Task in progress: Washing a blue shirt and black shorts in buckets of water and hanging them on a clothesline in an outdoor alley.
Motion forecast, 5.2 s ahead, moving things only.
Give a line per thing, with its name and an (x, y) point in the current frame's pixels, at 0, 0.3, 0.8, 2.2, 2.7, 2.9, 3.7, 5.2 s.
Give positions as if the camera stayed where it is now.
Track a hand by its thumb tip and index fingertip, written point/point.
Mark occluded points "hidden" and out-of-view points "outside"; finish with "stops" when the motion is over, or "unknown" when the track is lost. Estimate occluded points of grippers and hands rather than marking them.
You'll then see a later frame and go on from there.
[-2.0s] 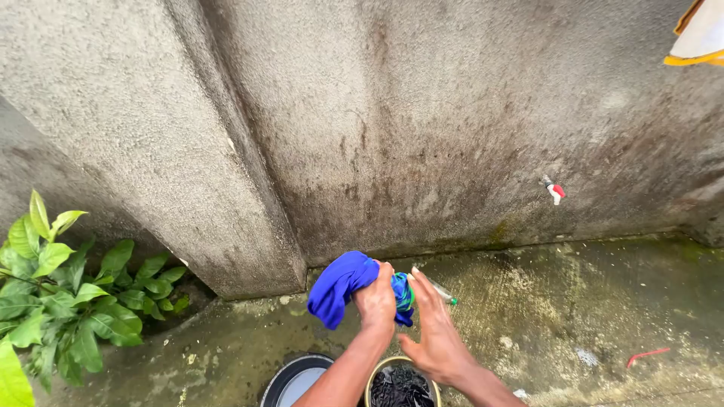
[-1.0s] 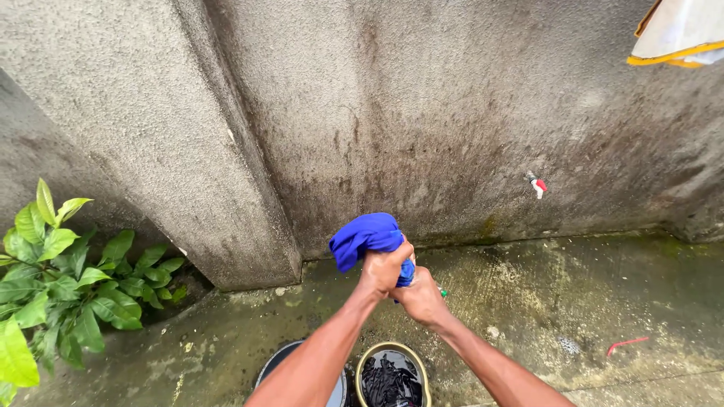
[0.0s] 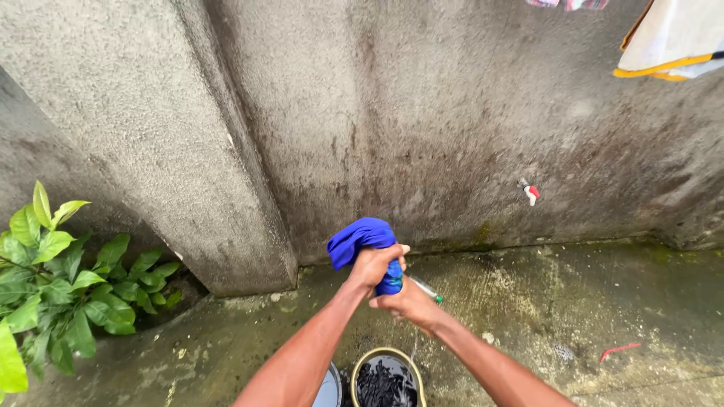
blue football shirt: (369, 245) (335, 248) (325, 249) (284, 253) (240, 299) (218, 317) (101, 405) outside
left hand: (406, 251)/(404, 259) (364, 219)/(364, 239) (310, 213)/(333, 233) (228, 132)/(249, 152) (140, 142)/(178, 153) (74, 183)/(118, 195) (62, 331)/(81, 338) outside
right hand: (375, 306)/(378, 296) (362, 287)/(364, 274) (339, 217)/(339, 226) (356, 212)/(364, 209) (283, 297)/(276, 281) (270, 287)/(269, 296) (33, 252)/(54, 263) outside

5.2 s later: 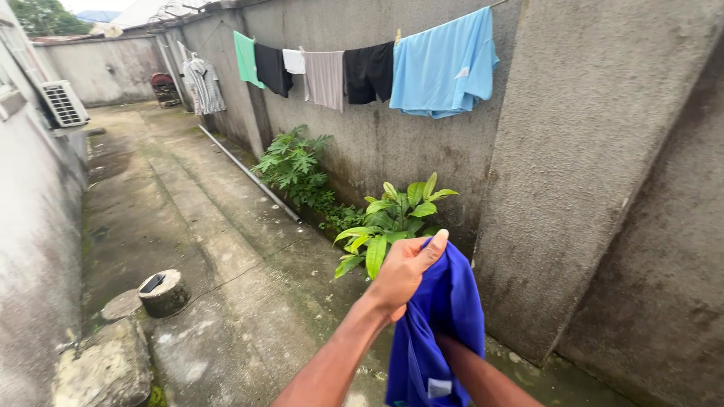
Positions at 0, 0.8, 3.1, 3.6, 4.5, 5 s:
blue football shirt: (439, 317) (395, 282) (381, 298) (391, 277) (398, 314) (398, 294)
left hand: (443, 237)/(433, 267) (418, 331)/(432, 332) (332, 310)/(326, 294) (356, 277)/(350, 267) (369, 312)/(375, 323) (371, 238)/(372, 245)
right hand: (397, 310)/(393, 291) (391, 263)/(389, 250) unknown

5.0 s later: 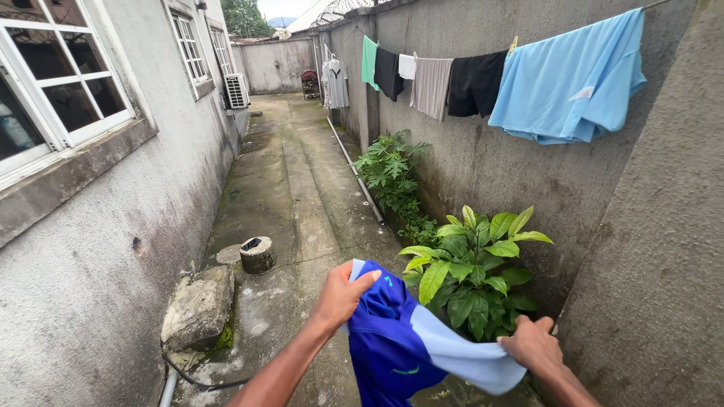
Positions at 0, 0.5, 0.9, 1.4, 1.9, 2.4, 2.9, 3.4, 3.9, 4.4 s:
blue football shirt: (405, 341) (374, 337) (386, 347) (386, 317) (369, 333) (364, 331) (368, 329) (356, 316) (359, 299) (357, 283)
left hand: (375, 272)/(377, 279) (376, 295)/(379, 281) (360, 281)/(359, 292) (381, 298)/(393, 302) (391, 281)/(389, 292) (378, 273)/(381, 272) (359, 270)/(363, 255) (325, 255)/(339, 244) (323, 230)/(344, 223) (329, 228)/(348, 225)
right hand: (498, 338)/(517, 324) (421, 290)/(412, 277) (389, 279)/(385, 273) (360, 338)/(352, 315) (401, 315)/(396, 304) (405, 312)/(400, 318) (410, 292)/(396, 291) (441, 223)/(440, 203) (442, 193)/(444, 170) (466, 184)/(461, 171)

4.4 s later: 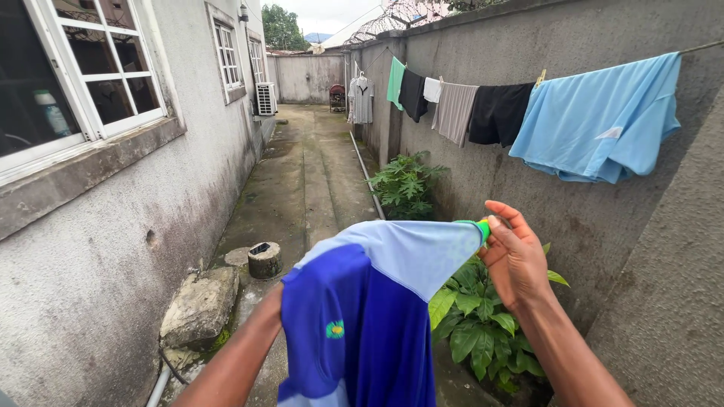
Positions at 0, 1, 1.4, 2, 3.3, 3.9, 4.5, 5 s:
blue football shirt: (368, 311) (364, 283) (370, 279) (375, 263) (360, 218) (350, 192) (336, 171) (344, 152)
left hand: (344, 249)/(364, 248) (329, 322)/(331, 326) (336, 287)/(325, 308) (368, 192)/(384, 208) (357, 220)/(350, 207) (326, 168)/(329, 152) (311, 137)/(311, 136) (326, 121)/(324, 121)
right hand: (495, 219)/(490, 204) (388, 171)/(386, 182) (398, 161)/(395, 174) (388, 205)/(385, 219) (378, 158)/(382, 160) (376, 141)/(378, 144) (359, 146)/(360, 137) (369, 125)/(367, 125)

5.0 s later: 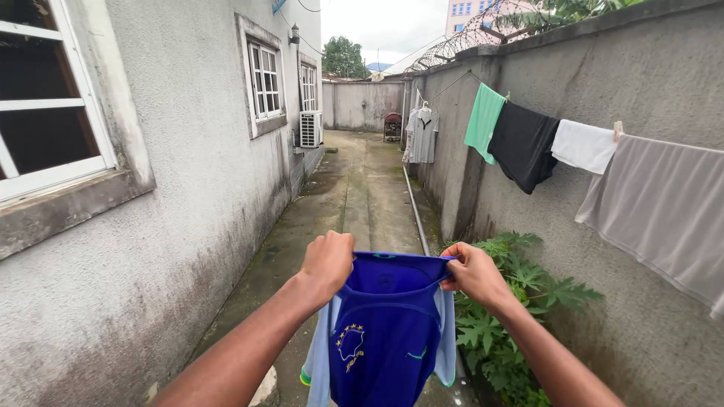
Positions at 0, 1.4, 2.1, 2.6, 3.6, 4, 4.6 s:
blue football shirt: (385, 333) (391, 195) (399, 171) (390, 152) (404, 137) (400, 132) (397, 119)
left hand: (349, 255)/(346, 254) (378, 157)/(376, 162) (384, 130)/(383, 135) (380, 122)/(378, 127) (394, 111)/(391, 116) (390, 109)/(389, 113) (391, 100)/(390, 102)
right hand: (447, 264)/(442, 262) (434, 151)/(432, 151) (427, 149)/(425, 150) (418, 135)/(418, 138) (427, 120)/(425, 120) (418, 114)/(419, 116) (417, 102)/(419, 104)

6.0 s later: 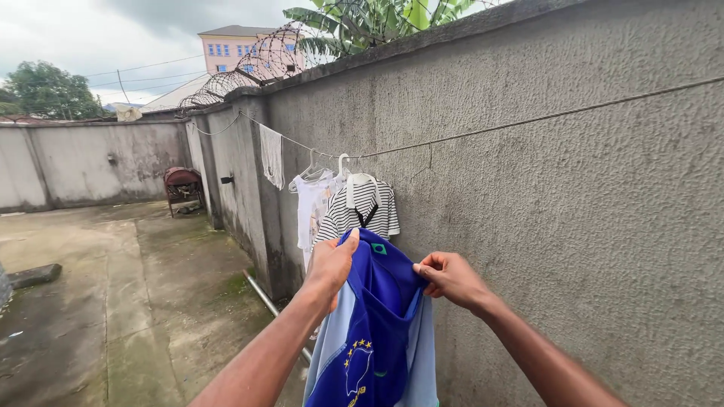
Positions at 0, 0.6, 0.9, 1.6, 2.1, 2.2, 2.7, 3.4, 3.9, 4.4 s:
blue football shirt: (373, 328) (325, 244) (341, 230) (413, 215) (425, 216) (421, 220) (399, 234) (387, 244) (386, 237) (388, 233)
thin wire hanger: (432, 187) (432, 187) (432, 187) (500, 176) (513, 175) (507, 182) (472, 215) (445, 245) (435, 249) (432, 250)
left hand: (355, 232)/(357, 255) (333, 181)/(325, 200) (349, 170)/(342, 186) (425, 160)/(418, 175) (436, 168)/(430, 181) (434, 169)/(428, 182) (419, 180)/(416, 185) (407, 185)/(407, 185) (409, 183)/(415, 188) (412, 181)/(421, 188)
right hand: (415, 264)/(418, 273) (393, 185)/(398, 194) (418, 175)/(426, 173) (476, 151)/(484, 154) (495, 146)/(496, 153) (489, 149)/(492, 157) (461, 166)/(456, 174) (429, 194)/(425, 212) (420, 198)/(414, 215) (418, 194)/(412, 208)

